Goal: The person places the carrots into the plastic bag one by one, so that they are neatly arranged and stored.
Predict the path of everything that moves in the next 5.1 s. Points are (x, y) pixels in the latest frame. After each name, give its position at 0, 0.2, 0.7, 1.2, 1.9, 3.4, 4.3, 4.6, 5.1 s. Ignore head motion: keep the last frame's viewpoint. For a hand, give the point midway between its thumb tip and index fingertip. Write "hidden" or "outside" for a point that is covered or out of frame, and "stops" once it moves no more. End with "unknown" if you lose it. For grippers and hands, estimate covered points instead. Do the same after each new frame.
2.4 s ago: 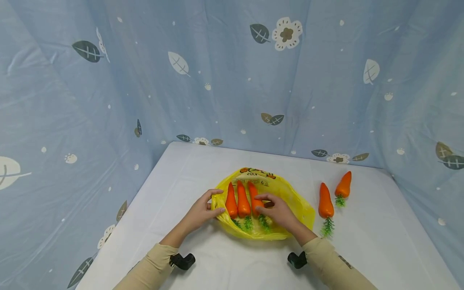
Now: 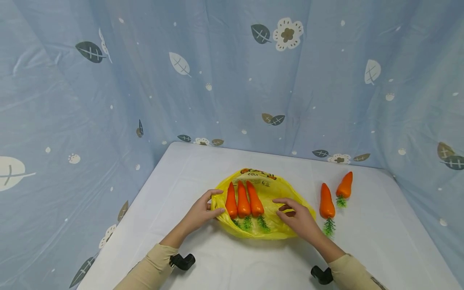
orange toy carrot: (327, 202) (327, 202) (327, 202) (327, 202) (327, 202) (327, 202) (325, 204) (325, 209) (325, 213)
right hand: (274, 209) (279, 209) (291, 208) (299, 209) (313, 207) (329, 206) (325, 211) (324, 215) (323, 219)

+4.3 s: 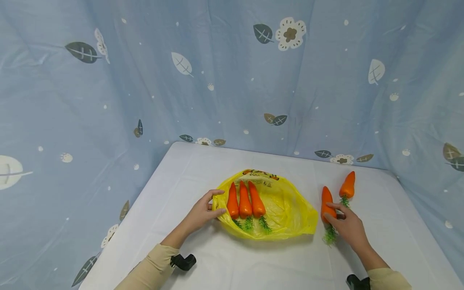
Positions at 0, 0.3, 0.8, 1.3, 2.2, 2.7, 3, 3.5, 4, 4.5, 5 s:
orange toy carrot: (328, 205) (327, 210) (327, 214) (328, 215) (327, 210) (324, 206) (323, 205) (319, 204) (313, 205) (307, 207) (299, 208)
right hand: (327, 212) (326, 216) (326, 220) (326, 221) (327, 216) (325, 213) (323, 212) (320, 211) (317, 214) (313, 217) (305, 217)

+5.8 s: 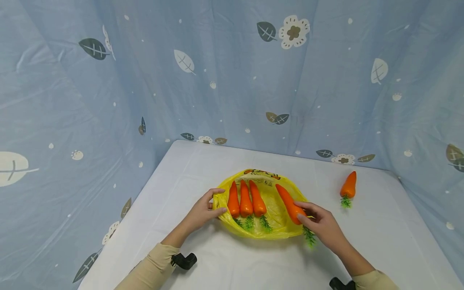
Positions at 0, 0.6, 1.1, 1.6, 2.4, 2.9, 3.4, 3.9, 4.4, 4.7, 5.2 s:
orange toy carrot: (291, 205) (284, 202) (276, 198) (269, 195) (267, 198) stops
right hand: (294, 211) (286, 205) (277, 200) (270, 199) (266, 205) (265, 207) (268, 206) (277, 204) (286, 204) (291, 203) (301, 203)

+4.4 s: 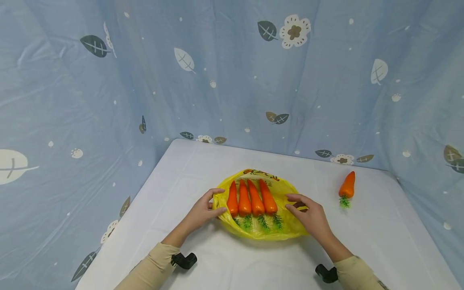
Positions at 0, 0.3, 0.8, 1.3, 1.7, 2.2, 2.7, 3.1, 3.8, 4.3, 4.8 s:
right hand: (286, 203) (290, 203) (300, 202) (308, 202) (315, 201) (330, 200) (343, 199) (351, 197) (354, 195) (353, 190) (349, 189)

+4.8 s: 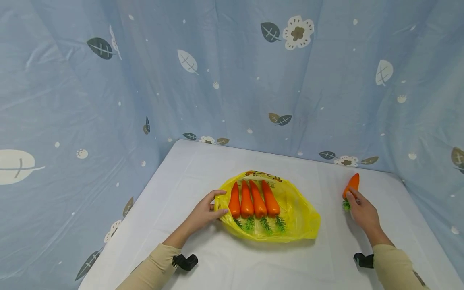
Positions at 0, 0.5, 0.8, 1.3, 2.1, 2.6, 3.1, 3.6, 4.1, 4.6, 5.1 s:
orange toy carrot: (352, 187) (350, 188) (349, 190) (349, 193) (351, 195) (348, 200) (346, 203) (345, 203) (344, 201) (337, 203) (337, 203)
right hand: (353, 191) (351, 197) (351, 201) (350, 202) (351, 201) (348, 206) (346, 211) stops

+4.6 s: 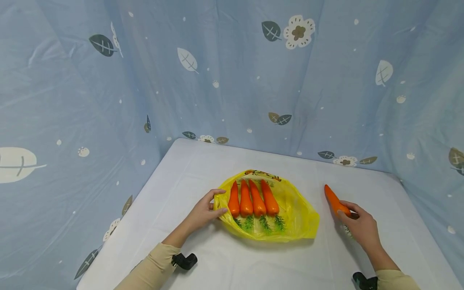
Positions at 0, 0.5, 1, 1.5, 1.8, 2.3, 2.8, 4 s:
orange toy carrot: (336, 203) (336, 203) (336, 203) (333, 203) (331, 202) (327, 202) (324, 201) (301, 203)
right hand: (341, 210) (341, 210) (341, 211) (337, 211) (336, 211) (333, 209) (331, 209) (308, 212)

